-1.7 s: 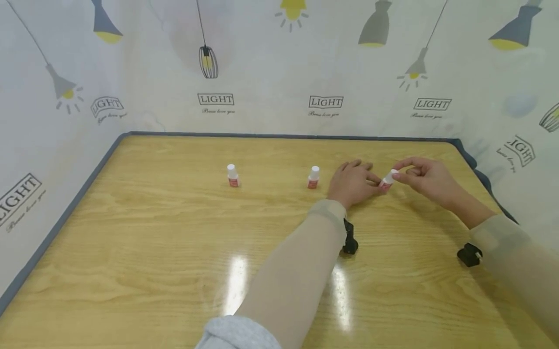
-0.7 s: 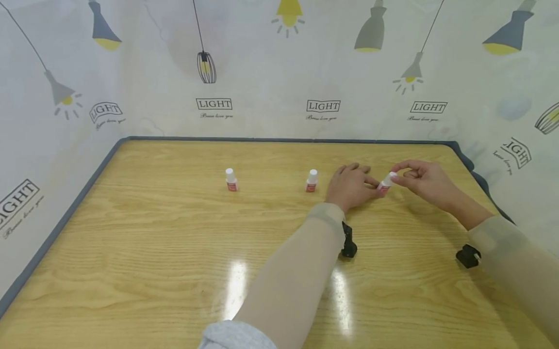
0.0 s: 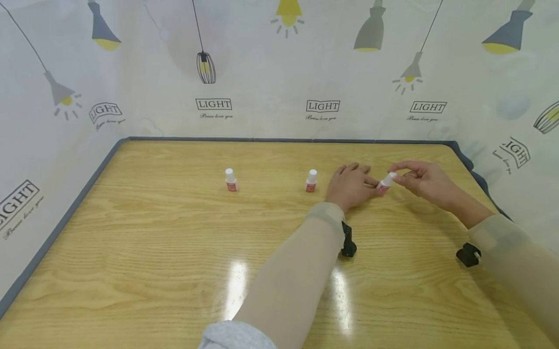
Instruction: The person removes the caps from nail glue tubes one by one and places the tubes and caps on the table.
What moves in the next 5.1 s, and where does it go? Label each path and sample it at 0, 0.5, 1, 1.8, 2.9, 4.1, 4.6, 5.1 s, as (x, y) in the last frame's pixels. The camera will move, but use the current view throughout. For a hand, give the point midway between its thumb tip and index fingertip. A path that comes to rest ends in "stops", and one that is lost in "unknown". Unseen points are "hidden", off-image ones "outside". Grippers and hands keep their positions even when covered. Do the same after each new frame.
white nail glue brush cap: (390, 177) (390, 177) (390, 176) (390, 176) (391, 177) (396, 171) (401, 167) (407, 164)
right hand: (386, 174) (386, 175) (385, 174) (386, 174) (386, 173) (391, 168) (397, 164) (403, 162)

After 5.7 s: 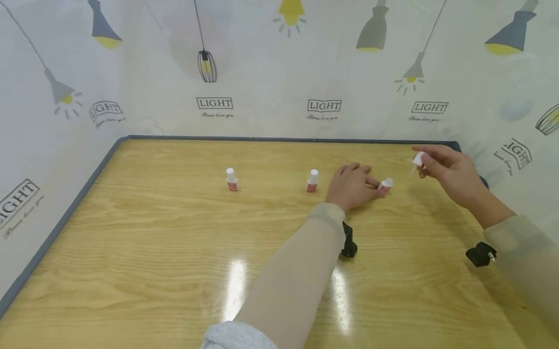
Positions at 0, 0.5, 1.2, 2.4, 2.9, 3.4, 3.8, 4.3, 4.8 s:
white nail glue brush cap: (419, 159) (412, 164) (409, 174) (396, 189) stops
right hand: (410, 155) (409, 165) (399, 174) (387, 190) (387, 189) (389, 162) (355, 148) (318, 160) (310, 173)

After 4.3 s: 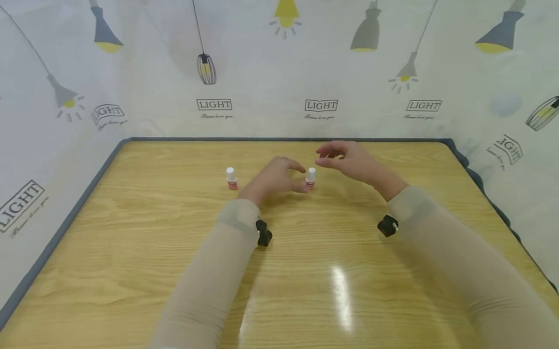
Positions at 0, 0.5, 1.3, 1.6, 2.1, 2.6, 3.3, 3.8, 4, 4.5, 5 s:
right hand: (315, 158) (308, 171) stops

